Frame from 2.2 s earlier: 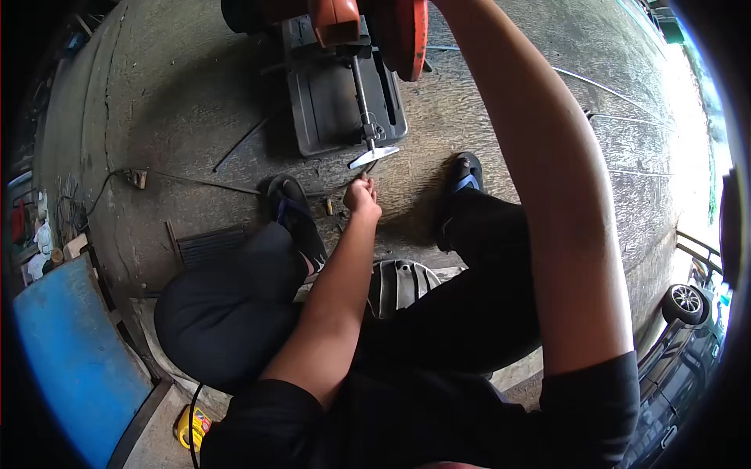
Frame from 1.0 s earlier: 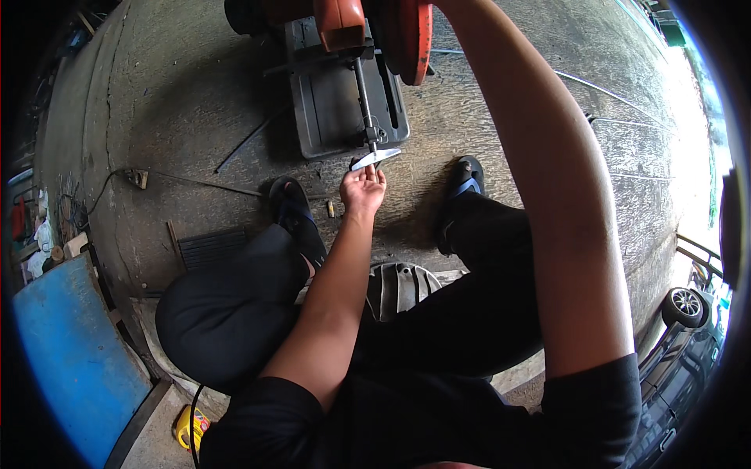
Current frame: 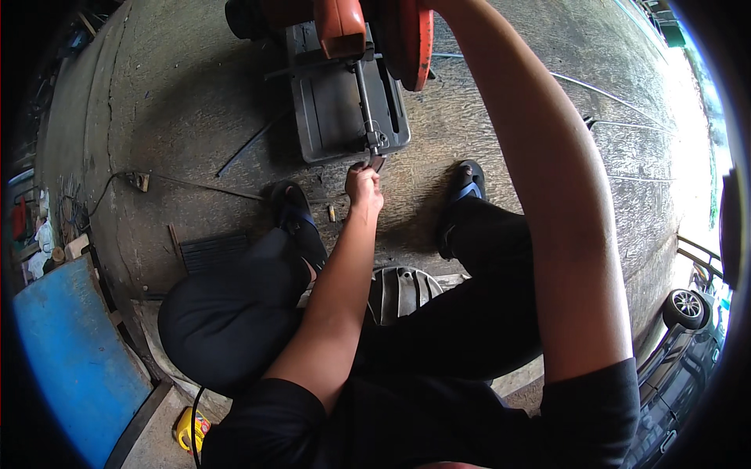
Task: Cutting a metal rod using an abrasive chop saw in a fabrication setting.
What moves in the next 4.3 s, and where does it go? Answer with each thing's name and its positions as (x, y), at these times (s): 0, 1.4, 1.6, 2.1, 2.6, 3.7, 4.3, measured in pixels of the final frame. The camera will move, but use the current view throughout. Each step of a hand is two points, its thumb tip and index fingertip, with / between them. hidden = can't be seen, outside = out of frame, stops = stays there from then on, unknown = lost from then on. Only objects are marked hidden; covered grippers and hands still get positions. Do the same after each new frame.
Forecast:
red chop saw head with handle and blade guard: (354, 19) (356, 12) (337, 10) (366, 19) stops
left hand: (370, 167)/(367, 164) (360, 152)/(375, 156) (347, 155)/(361, 161) (355, 155)/(366, 155) (354, 164)/(358, 173) (352, 144)/(356, 146) (347, 133)/(352, 150)
right hand: outside outside outside (391, 173)/(395, 165) (399, 165)/(400, 165) (376, 170)/(387, 166) (375, 172)/(390, 170)

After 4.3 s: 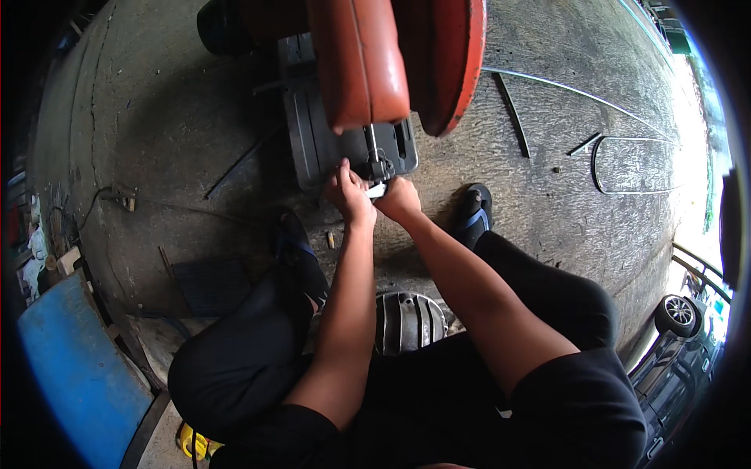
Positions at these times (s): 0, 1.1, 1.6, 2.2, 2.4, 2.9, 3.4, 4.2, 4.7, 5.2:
red chop saw head with handle and blade guard: (370, 56) (352, 10) outside outside (368, 13) (366, 20) (360, 26) (360, 28) (359, 32) (356, 34)
left hand: (344, 158)/(350, 179) outside outside outside outside (370, 3)/outside (375, 43)/(330, 25) (377, 68)/(334, 39) (381, 76)/(335, 44) (374, 76)/(335, 41)
right hand: (374, 195)/(389, 191) (441, 13)/(445, 9) unknown

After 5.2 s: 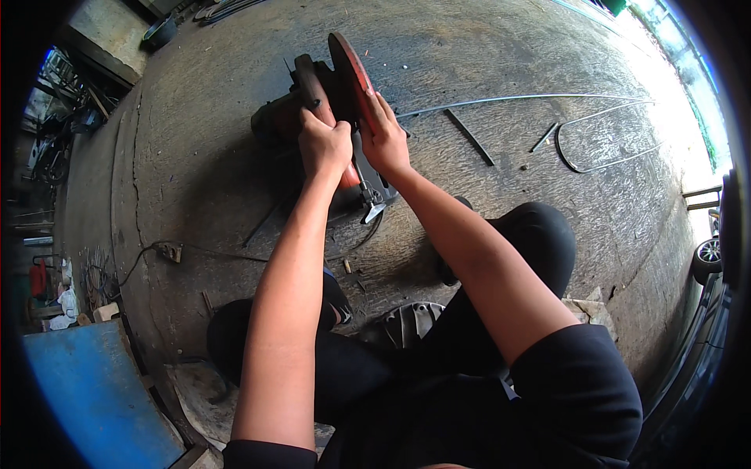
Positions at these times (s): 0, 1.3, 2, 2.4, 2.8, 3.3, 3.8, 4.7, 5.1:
left hand: (338, 121)/(317, 109) (342, 122)/(318, 115) (341, 122)/(319, 115) (343, 122)/(320, 115) (342, 124)/(328, 132) (343, 127)/(333, 138) (345, 128)/(344, 146) stops
right hand: (365, 123)/(371, 91) (365, 122)/(372, 91) (365, 123)/(372, 92) (365, 122)/(373, 91) (358, 105)/(362, 72) stops

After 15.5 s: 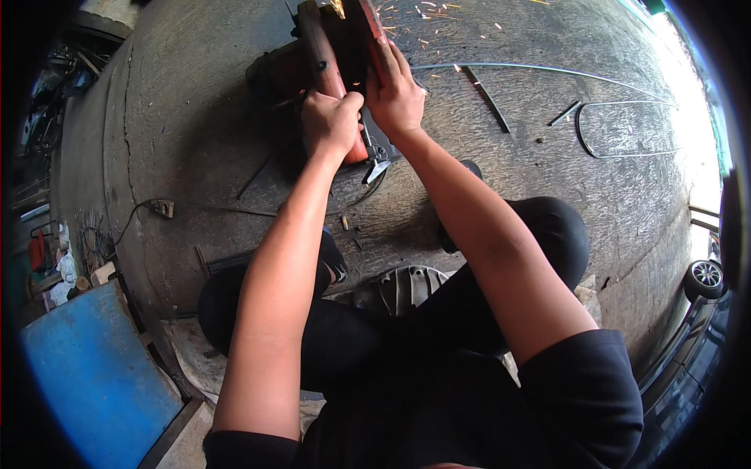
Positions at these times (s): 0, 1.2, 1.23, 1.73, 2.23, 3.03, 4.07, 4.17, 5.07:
red chop saw head with handle and blade guard: (336, 69) (337, 73) (337, 78) (326, 64) (328, 9) (324, 22) (323, 35) stops
left hand: (355, 97)/(355, 111) (357, 103)/(352, 114) (358, 107)/(350, 114) (350, 78)/(346, 83) outside outside outside unknown
right hand: (372, 72)/(383, 42) (373, 80)/(384, 47) (374, 83)/(384, 51) (437, 70)/(435, 63) (375, 173)/(370, 171) (377, 164)/(376, 167) (378, 172)/(376, 173) (323, 246)/(327, 244) (319, 230)/(324, 228)

